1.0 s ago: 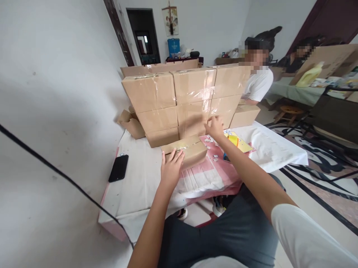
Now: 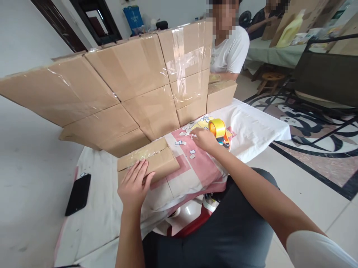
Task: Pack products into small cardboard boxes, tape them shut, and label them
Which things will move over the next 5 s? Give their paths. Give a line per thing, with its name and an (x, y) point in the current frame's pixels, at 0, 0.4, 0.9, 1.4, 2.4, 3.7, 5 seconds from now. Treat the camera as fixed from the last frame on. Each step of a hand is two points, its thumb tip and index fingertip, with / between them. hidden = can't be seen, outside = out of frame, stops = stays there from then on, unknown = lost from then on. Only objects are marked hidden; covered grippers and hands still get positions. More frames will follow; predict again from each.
small white label: hidden hidden hidden hidden (180, 129) (198, 124) (178, 152)
left hand: (152, 172)/(149, 161) (152, 172)/(148, 161) (152, 172)/(149, 161) (152, 172)/(149, 161) (178, 131)/(179, 133) (190, 134)/(187, 133) (133, 155)/(121, 156)
right hand: (194, 137)/(192, 135) (195, 149)/(191, 149) (195, 143)/(191, 140) (183, 138)/(180, 138) (191, 132)/(187, 133) (197, 123)/(197, 126) (178, 151)/(175, 155)

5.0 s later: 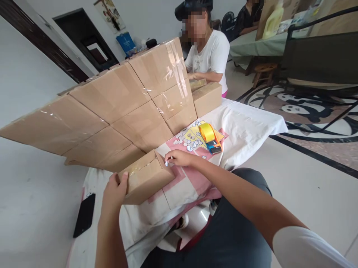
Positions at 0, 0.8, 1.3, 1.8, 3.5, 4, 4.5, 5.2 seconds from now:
small cardboard box: (145, 177) (144, 178) (144, 178) (143, 177) (230, 106) stops
small cardboard box: hidden hidden hidden hidden (56, 162) (57, 160) (59, 159) (54, 244)
small white label: (167, 163) (167, 167) hidden hidden (236, 118) stops
left hand: (125, 172)/(116, 174) (125, 174)/(116, 174) (125, 173)/(116, 174) (126, 173)/(117, 174) (130, 206)/(138, 209) (62, 172)/(50, 170) (55, 170)/(55, 170) outside
right hand: (169, 162)/(166, 166) (169, 169)/(162, 162) (168, 175)/(163, 161) (165, 177)/(160, 165) (156, 136)/(158, 128) unknown

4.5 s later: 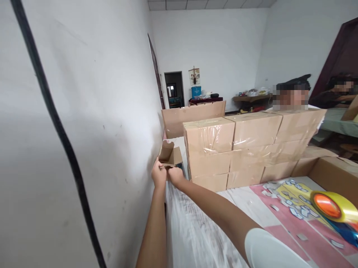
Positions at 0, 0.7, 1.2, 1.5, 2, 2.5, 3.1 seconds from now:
small cardboard box: (170, 158) (209, 263) outside outside outside outside outside
left hand: (163, 166)/(165, 166) outside (227, 258)/(215, 253) outside/(220, 263) outside outside/(226, 259) outside/(283, 264)

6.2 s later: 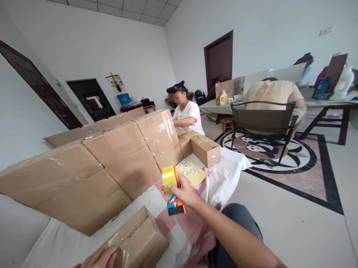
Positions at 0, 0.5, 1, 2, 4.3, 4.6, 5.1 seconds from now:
small cardboard box: hidden hidden (135, 246) outside stops
tape dispenser with yellow roll: (173, 190) (173, 189) (172, 191) (175, 192) hidden (186, 182) (188, 183)
strip of clear tape: hidden hidden hidden hidden outside (122, 241) outside
right hand: (166, 185)/(167, 181) (166, 183)/(167, 180) (169, 183)/(168, 181) (182, 178)/(173, 192) unknown

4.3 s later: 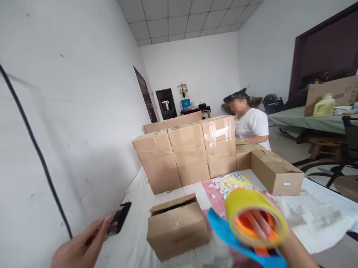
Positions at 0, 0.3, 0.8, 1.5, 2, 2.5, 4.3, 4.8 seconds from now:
small cardboard box: (177, 226) (177, 226) (177, 226) (177, 226) (177, 226) (175, 219) (177, 217) (176, 216)
tape dispenser with yellow roll: hidden (238, 196) (241, 200) (241, 200) (241, 200) (241, 200) (245, 197) (264, 196)
strip of clear tape: (162, 220) (182, 209) (177, 224) (209, 225) (195, 217) (179, 204) (183, 210) (183, 210)
left hand: (107, 228)/(103, 224) (139, 229)/(137, 231) (166, 216)/(166, 221) (205, 222)/(205, 222) (175, 223)/(170, 218) (177, 231)/(175, 207) (178, 235)/(188, 220) (180, 234)/(188, 216)

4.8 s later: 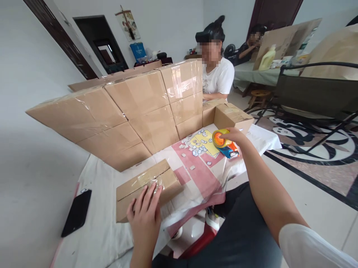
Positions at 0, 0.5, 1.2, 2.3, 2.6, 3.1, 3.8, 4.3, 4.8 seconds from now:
small cardboard box: (147, 191) (147, 191) (152, 184) stops
tape dispenser with yellow roll: (224, 143) (218, 138) (219, 145) (222, 142) (215, 137) (226, 142) stops
left hand: (155, 202)/(161, 185) (156, 202)/(160, 186) (214, 138)/(213, 133) (220, 169)/(218, 160) (215, 168)/(217, 158) (211, 168)/(213, 156) (200, 146)/(201, 148) (204, 142)/(203, 147) (203, 150)/(202, 154)
right hand: (220, 137)/(221, 135) (215, 131)/(217, 131) (224, 134)/(213, 129) (217, 136)/(220, 130) (208, 128)/(207, 125) (200, 142)/(200, 140) (209, 129)/(209, 133) (206, 133)/(207, 136) (201, 141)/(200, 142)

